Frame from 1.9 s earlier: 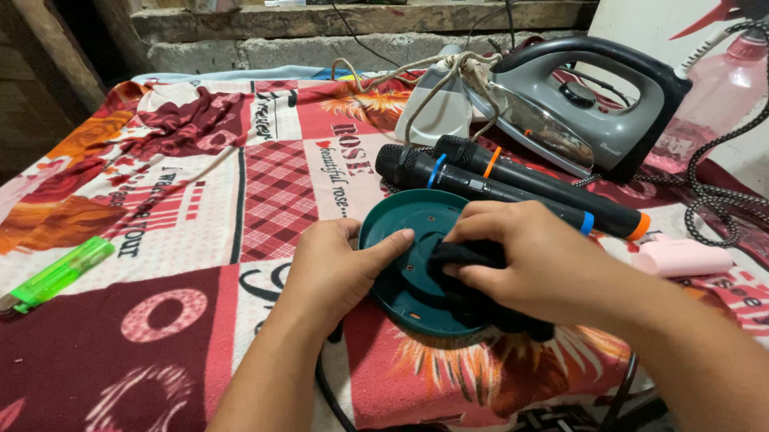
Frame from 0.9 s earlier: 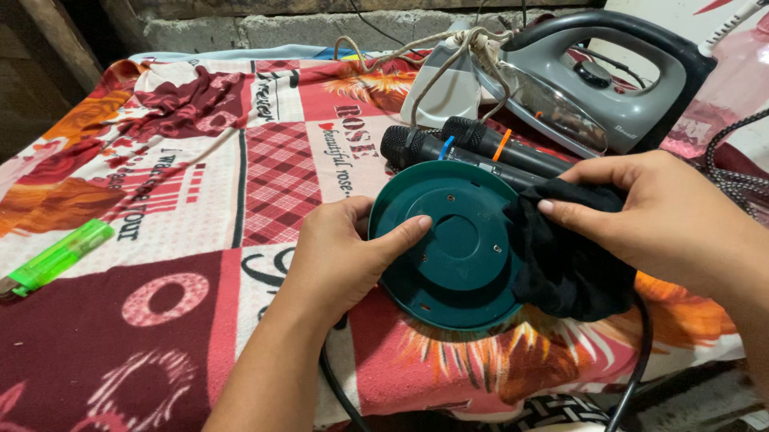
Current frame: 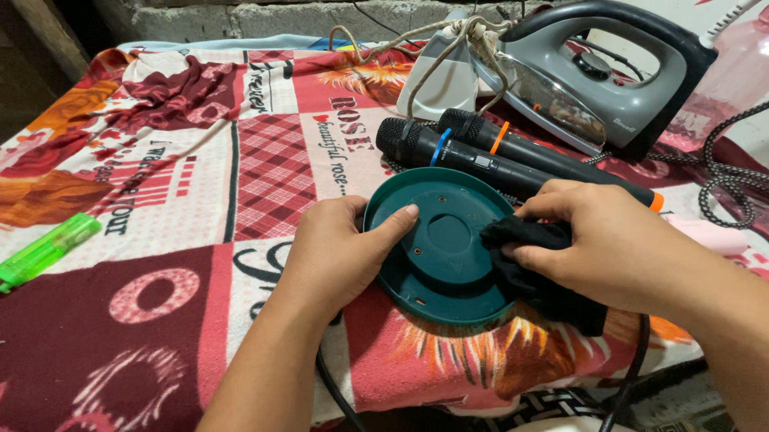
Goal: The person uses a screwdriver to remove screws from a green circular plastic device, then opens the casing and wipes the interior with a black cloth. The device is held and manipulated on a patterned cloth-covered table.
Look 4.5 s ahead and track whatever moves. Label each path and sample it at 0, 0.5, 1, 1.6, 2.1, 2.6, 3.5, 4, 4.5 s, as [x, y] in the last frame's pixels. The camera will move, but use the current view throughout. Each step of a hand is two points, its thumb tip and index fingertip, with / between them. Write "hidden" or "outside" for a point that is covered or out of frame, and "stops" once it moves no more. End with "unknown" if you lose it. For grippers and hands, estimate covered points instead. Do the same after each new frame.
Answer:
black cloth: [541, 276] [539, 301] [546, 266] [524, 272] [525, 273] [523, 273] [519, 276] [499, 273] [507, 272]
left hand: [413, 212]/[391, 237] [409, 212]/[388, 237] [393, 203]/[375, 236] [389, 211]/[374, 234] [394, 197]/[391, 230] [383, 205]/[387, 230] [401, 211]/[385, 226] [404, 212]/[386, 229] [409, 208]/[392, 221]
right hand: [509, 253]/[517, 233] [516, 308]/[507, 276] [520, 235]/[519, 224] [483, 237]/[482, 205] [475, 235]/[490, 215] [471, 242]/[477, 222] [476, 237]/[478, 210] [485, 270]/[481, 247] [494, 281]/[480, 252]

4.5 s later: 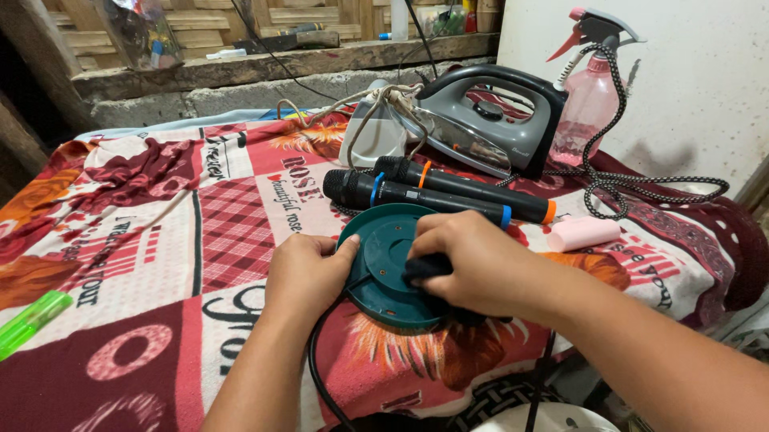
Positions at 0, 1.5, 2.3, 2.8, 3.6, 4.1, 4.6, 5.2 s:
green round plastic base with cord: [399, 265] [397, 271] [404, 275] [411, 253] [405, 268] [405, 265] stops
black cloth: [435, 276] [425, 276] [385, 274] [367, 279] [436, 268] [442, 265] [461, 290] [462, 282]
left hand: [356, 238]/[345, 251] [360, 241]/[350, 255] [341, 234]/[346, 270] [339, 237]/[349, 272] [345, 234]/[352, 273] [347, 234]/[353, 277] [344, 233]/[342, 268] [338, 229]/[336, 261]
right hand: [426, 285]/[412, 264] [415, 283]/[405, 260] [369, 264]/[356, 251] [366, 294]/[356, 294] [387, 219]/[397, 205] [390, 225]/[397, 207] [423, 267]/[415, 250] [428, 248]/[429, 232]

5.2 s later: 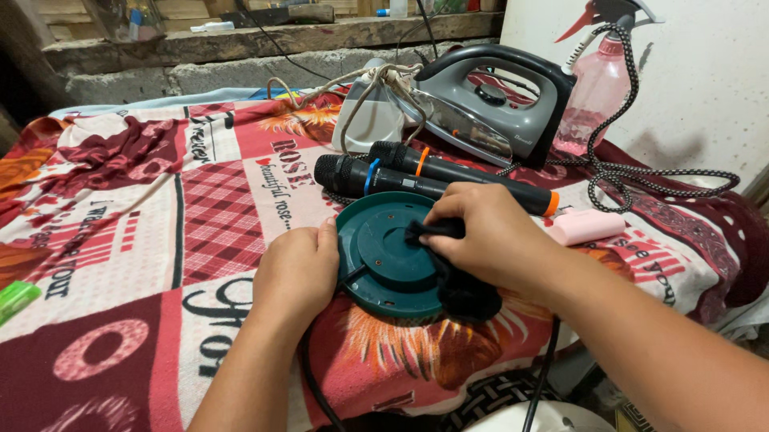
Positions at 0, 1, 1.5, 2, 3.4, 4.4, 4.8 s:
green round plastic base with cord: [398, 254] [395, 257] [389, 257] [391, 254] [402, 254] [414, 254] [415, 254]
black cloth: [460, 278] [436, 287] [421, 284] [446, 297] [445, 248] [436, 230] [443, 231]
left hand: [329, 220]/[327, 253] [330, 221]/[328, 253] [328, 222]/[330, 255] [328, 222]/[327, 253] [330, 222]/[331, 253] [338, 235]/[329, 264] [340, 236]/[331, 264]
right hand: [425, 242]/[426, 225] [410, 279]/[404, 258] [391, 272]/[381, 251] [415, 270]/[406, 253] [398, 205]/[398, 187] [386, 210]/[386, 190] [404, 205]/[398, 189]

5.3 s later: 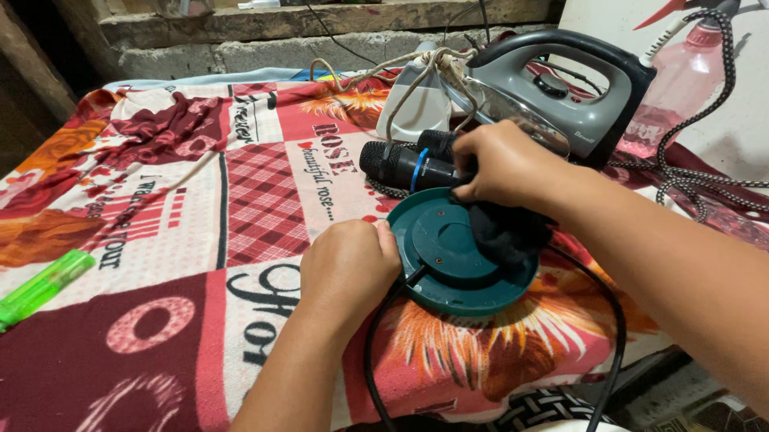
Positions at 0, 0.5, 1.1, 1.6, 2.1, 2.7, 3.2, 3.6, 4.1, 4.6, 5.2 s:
green round plastic base with cord: [460, 252] [457, 250] [449, 254] [430, 242] [463, 316] [500, 391] [500, 391] [500, 391] [500, 391] [500, 391] [450, 325]
black cloth: [507, 228] [570, 294] [467, 268] [515, 237] [502, 207] stops
black and yellow screwdriver: hidden hidden hidden [351, 4] [351, 4] [351, 4] [466, 49] [458, 61] outside [471, 107] [543, 107]
left hand: [385, 223]/[374, 252] [385, 222]/[376, 251] [384, 225]/[373, 257] [359, 226]/[355, 256] [434, 262]/[420, 260] [419, 172]/[416, 197] [477, 196]/[475, 220] [476, 221]/[476, 241] [407, 254]/[406, 265] [398, 283]/[393, 284] [392, 269]/[382, 269]
right hand: [457, 199]/[464, 173] [513, 264]/[510, 245] [451, 279]/[433, 256] [502, 183]/[506, 175] [456, 157]/[477, 154] [466, 82]/[463, 73] [491, 80]/[497, 79] [485, 90]/[495, 90] outside/[540, 9] [536, 19]/[513, 59] [625, 4]/[586, 47]

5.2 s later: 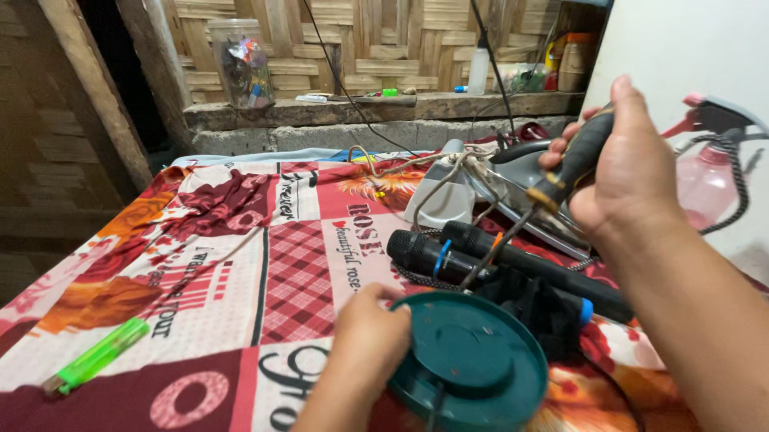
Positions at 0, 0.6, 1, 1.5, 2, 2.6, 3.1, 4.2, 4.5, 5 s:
green round plastic base with cord: [464, 360] [477, 331] [489, 334] stops
black and yellow screwdriver: [555, 186] [518, 191] [520, 186] [510, 189] [494, 188] [484, 175] [484, 179] [490, 178] [471, 175] [472, 175]
left hand: [410, 303]/[400, 302] [420, 273]/[416, 261] [425, 276]/[424, 266] [426, 276]/[424, 265] [426, 276]/[425, 269] stops
right hand: [628, 75]/[594, 109] [597, 59]/[560, 101] [602, 44]/[559, 91] [584, 42]/[543, 85] [538, 43]/[513, 83] [523, 44]/[489, 87] [533, 37]/[487, 95] [506, 63]/[500, 66] [512, 50]/[470, 69] [478, 75]/[484, 61]

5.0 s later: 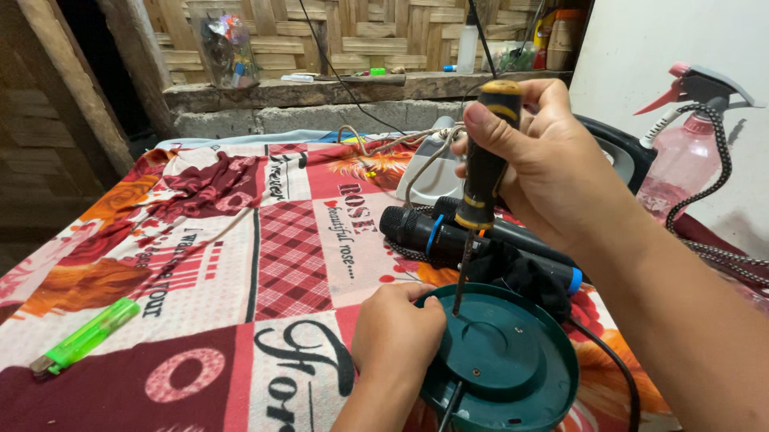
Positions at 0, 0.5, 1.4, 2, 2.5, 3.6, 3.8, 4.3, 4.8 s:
green round plastic base with cord: [494, 358] [493, 357] [492, 358] [493, 360] [494, 359] [496, 359] [492, 357] [490, 360] [447, 327]
black and yellow screwdriver: [478, 202] [477, 198] [485, 198] [490, 199] [492, 198] [512, 201] [520, 199] [563, 197] [535, 234]
left hand: [432, 298]/[429, 292] [431, 297]/[427, 290] [430, 298]/[429, 290] [431, 298]/[428, 290] [433, 299]/[430, 291] [435, 298]/[430, 293] [436, 286]/[421, 285] [437, 292]/[438, 272] [402, 271]/[402, 266]
right hand: [482, 107]/[488, 92] [491, 105]/[489, 98] [546, 89]/[507, 94] [518, 109]/[504, 100] [518, 115]/[511, 99] [540, 116]/[520, 116] [557, 121]/[538, 125] [604, 132]/[593, 140] [558, 174]/[545, 184]

